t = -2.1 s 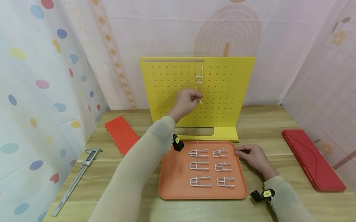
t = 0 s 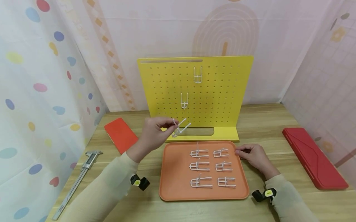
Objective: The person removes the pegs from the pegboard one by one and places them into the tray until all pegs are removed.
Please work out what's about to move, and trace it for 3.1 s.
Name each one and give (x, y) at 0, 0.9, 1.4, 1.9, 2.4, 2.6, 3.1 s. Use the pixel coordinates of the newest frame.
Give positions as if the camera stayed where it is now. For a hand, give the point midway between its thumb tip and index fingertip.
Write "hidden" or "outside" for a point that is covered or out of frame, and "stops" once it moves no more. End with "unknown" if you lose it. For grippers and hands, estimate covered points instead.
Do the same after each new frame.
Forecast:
white wire peg hook: (180, 129) (177, 151) stops
left hand: (170, 125) (168, 144) (168, 147) (168, 148) (169, 148) (168, 147) (174, 114)

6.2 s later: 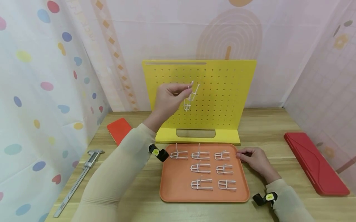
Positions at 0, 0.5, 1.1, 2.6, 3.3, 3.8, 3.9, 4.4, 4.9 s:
white wire peg hook: (193, 93) (188, 126) (177, 148) (180, 167) stops
left hand: (184, 90) (176, 121) (165, 142) (173, 162) (173, 162) (173, 163) (173, 162) (168, 148) (169, 122)

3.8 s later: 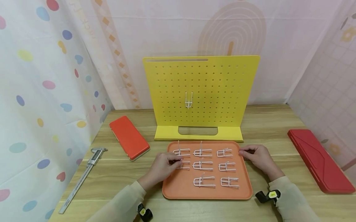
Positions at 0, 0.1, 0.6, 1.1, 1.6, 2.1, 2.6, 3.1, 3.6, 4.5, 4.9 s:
white wire peg hook: (189, 101) (189, 101) (189, 101) (189, 101) (189, 101) (188, 101) (189, 101) (189, 101) (189, 101) (185, 101) (178, 105)
left hand: (175, 160) (175, 160) (170, 146) (170, 120) (180, 109) (184, 106) (184, 106) (183, 105) (182, 106) (177, 104) (168, 106)

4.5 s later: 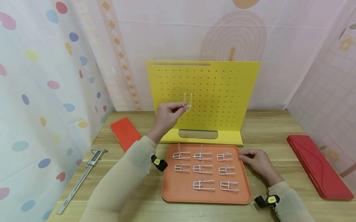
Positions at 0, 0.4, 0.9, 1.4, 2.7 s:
white wire peg hook: (187, 104) (180, 107) (166, 127) (160, 142) (179, 181)
left hand: (179, 106) (170, 108) (156, 122) (150, 135) (172, 172)

